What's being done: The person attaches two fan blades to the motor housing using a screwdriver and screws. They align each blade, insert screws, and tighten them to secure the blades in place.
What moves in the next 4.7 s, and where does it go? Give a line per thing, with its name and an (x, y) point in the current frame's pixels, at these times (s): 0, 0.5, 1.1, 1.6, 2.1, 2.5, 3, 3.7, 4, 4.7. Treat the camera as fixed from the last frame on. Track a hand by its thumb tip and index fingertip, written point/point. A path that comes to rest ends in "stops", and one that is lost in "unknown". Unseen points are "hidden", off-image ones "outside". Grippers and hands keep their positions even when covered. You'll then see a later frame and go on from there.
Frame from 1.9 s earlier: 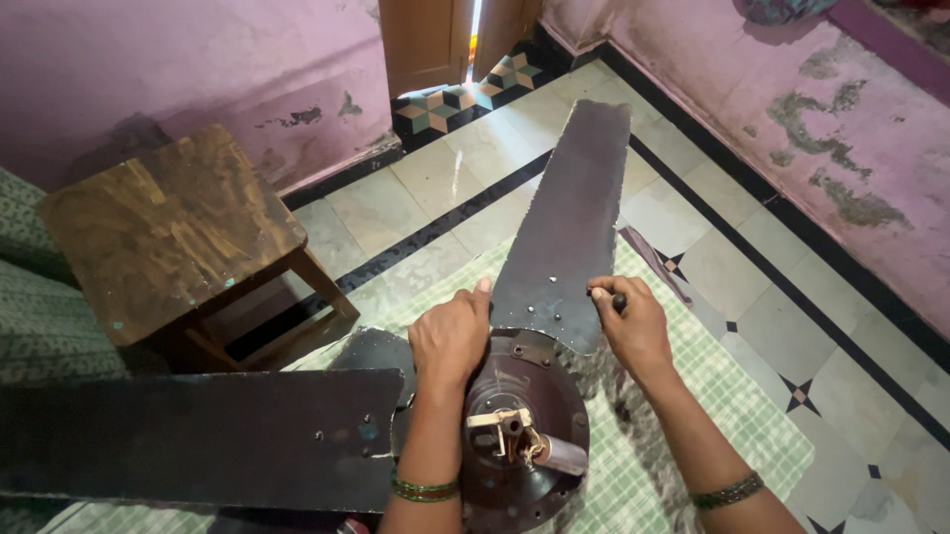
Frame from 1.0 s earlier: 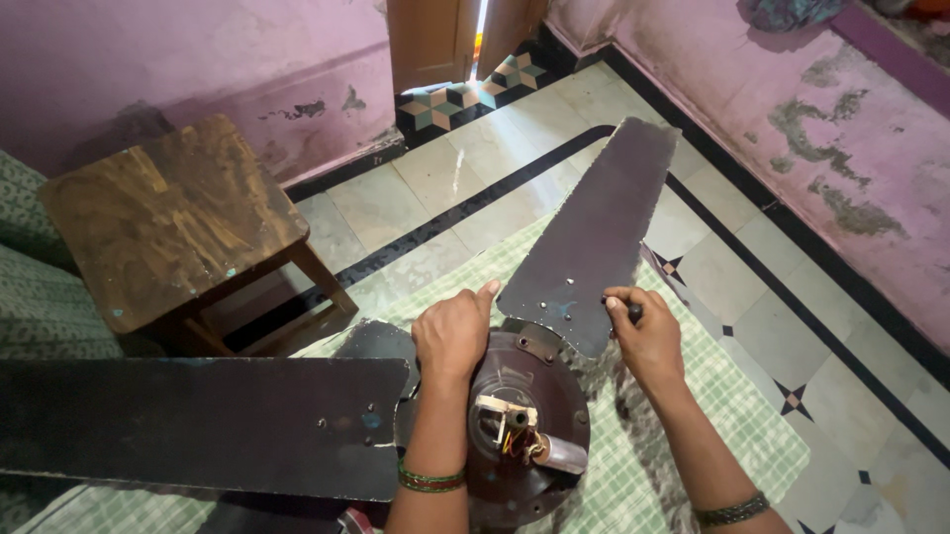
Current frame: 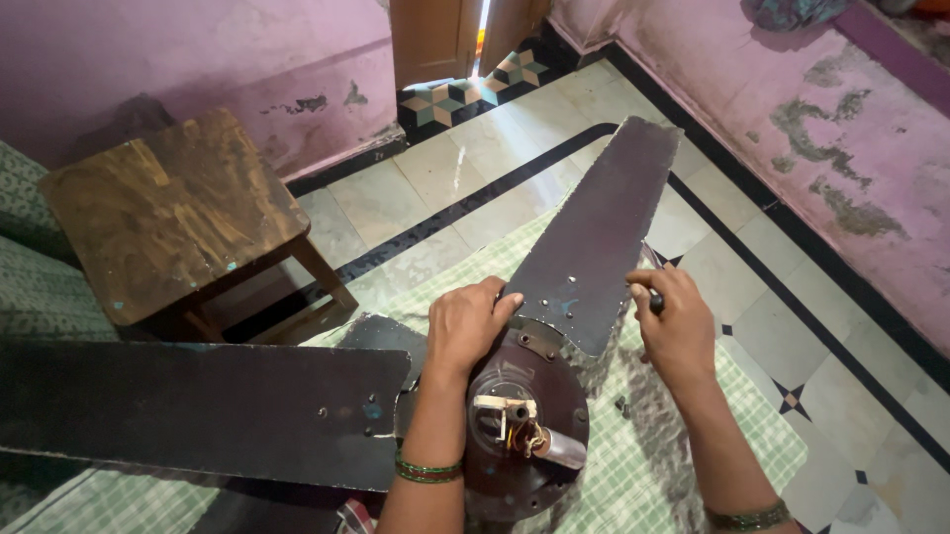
black-handled screwdriver: (655, 301) (641, 319) (624, 343) (624, 341) (626, 347) (636, 349) (630, 341) (630, 337) (627, 340) (626, 331)
small screw: (628, 282) (525, 336) (520, 339) (520, 337) hidden hidden hidden hidden hidden hidden
right hand: (627, 291)/(626, 283) (534, 343)/(533, 321) (531, 349)/(526, 333) (523, 342)/(532, 332) (517, 339)/(541, 335) (528, 349)/(536, 324) (529, 345)/(536, 334) (534, 345)/(530, 335) (525, 343)/(540, 335) (539, 345)/(531, 337)

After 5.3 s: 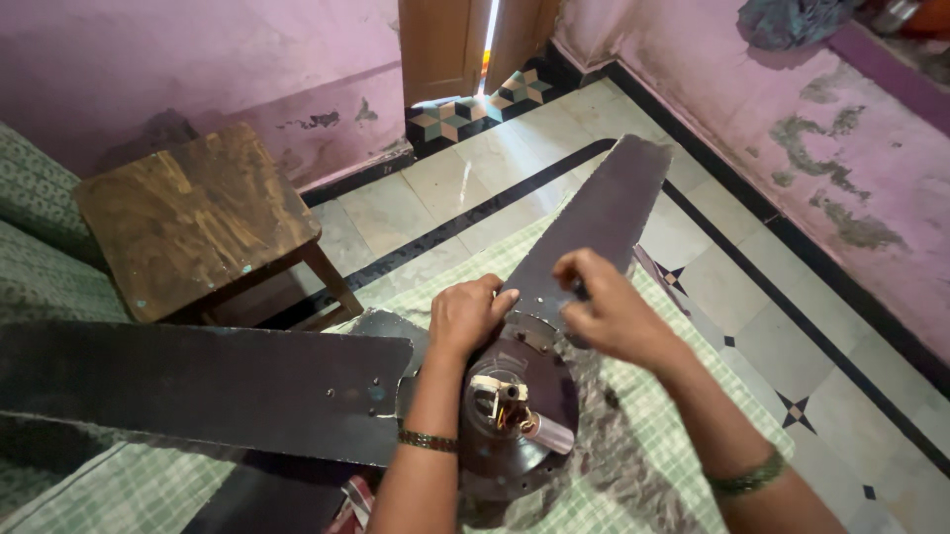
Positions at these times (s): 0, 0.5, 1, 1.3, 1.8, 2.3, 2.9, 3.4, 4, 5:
dark fan blade: (597, 234) (612, 236) (654, 247) stops
black-handled screwdriver: (580, 289) (557, 301) (564, 298) (563, 302) (559, 304) (555, 302) stops
left hand: (516, 293)/(498, 290) (511, 297)/(498, 287) (553, 321)/(548, 297) (552, 324)/(546, 298) (554, 320)/(542, 301) (553, 318)/(540, 303) (548, 320)/(541, 306) (545, 320)/(547, 305) (540, 323)/(545, 310) (549, 317)/(543, 304)
right hand: (560, 300)/(560, 280) (566, 303)/(562, 280) (578, 306)/(568, 276) (582, 313)/(568, 290) (577, 311)/(560, 295) (547, 307)/(572, 292) (547, 313)/(569, 297) (549, 313)/(574, 292) (551, 317)/(569, 291) (555, 303)/(565, 290)

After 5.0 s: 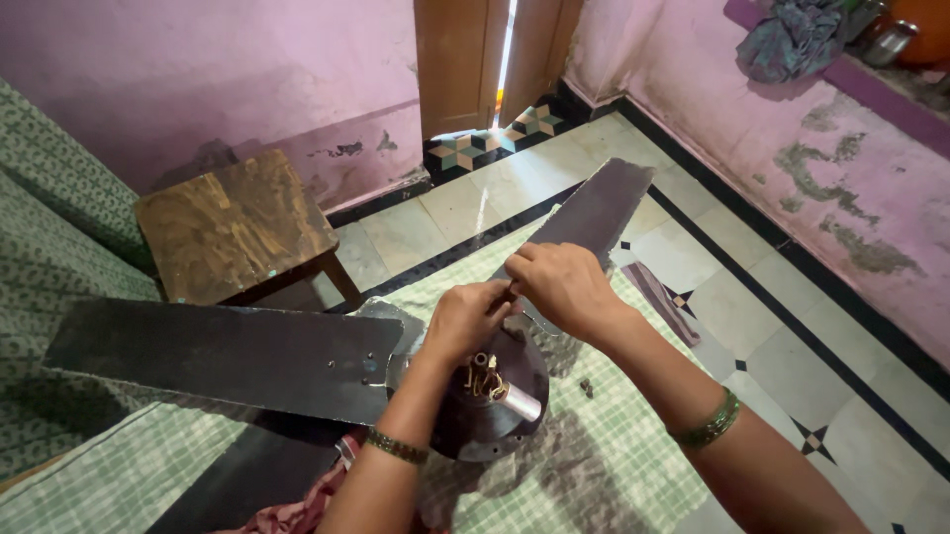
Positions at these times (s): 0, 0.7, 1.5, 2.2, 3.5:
black-handled screwdriver: (512, 288) (515, 287) (502, 296) (509, 298) (490, 310)
left hand: (516, 306)/(512, 295) (514, 302)/(513, 284) (510, 305)/(508, 292) (468, 288)/(472, 286) (472, 314)/(468, 307)
right hand: (515, 289)/(522, 277) (520, 280)/(538, 272) (505, 295)/(512, 283) (512, 297)/(521, 287) (502, 299)/(502, 299)

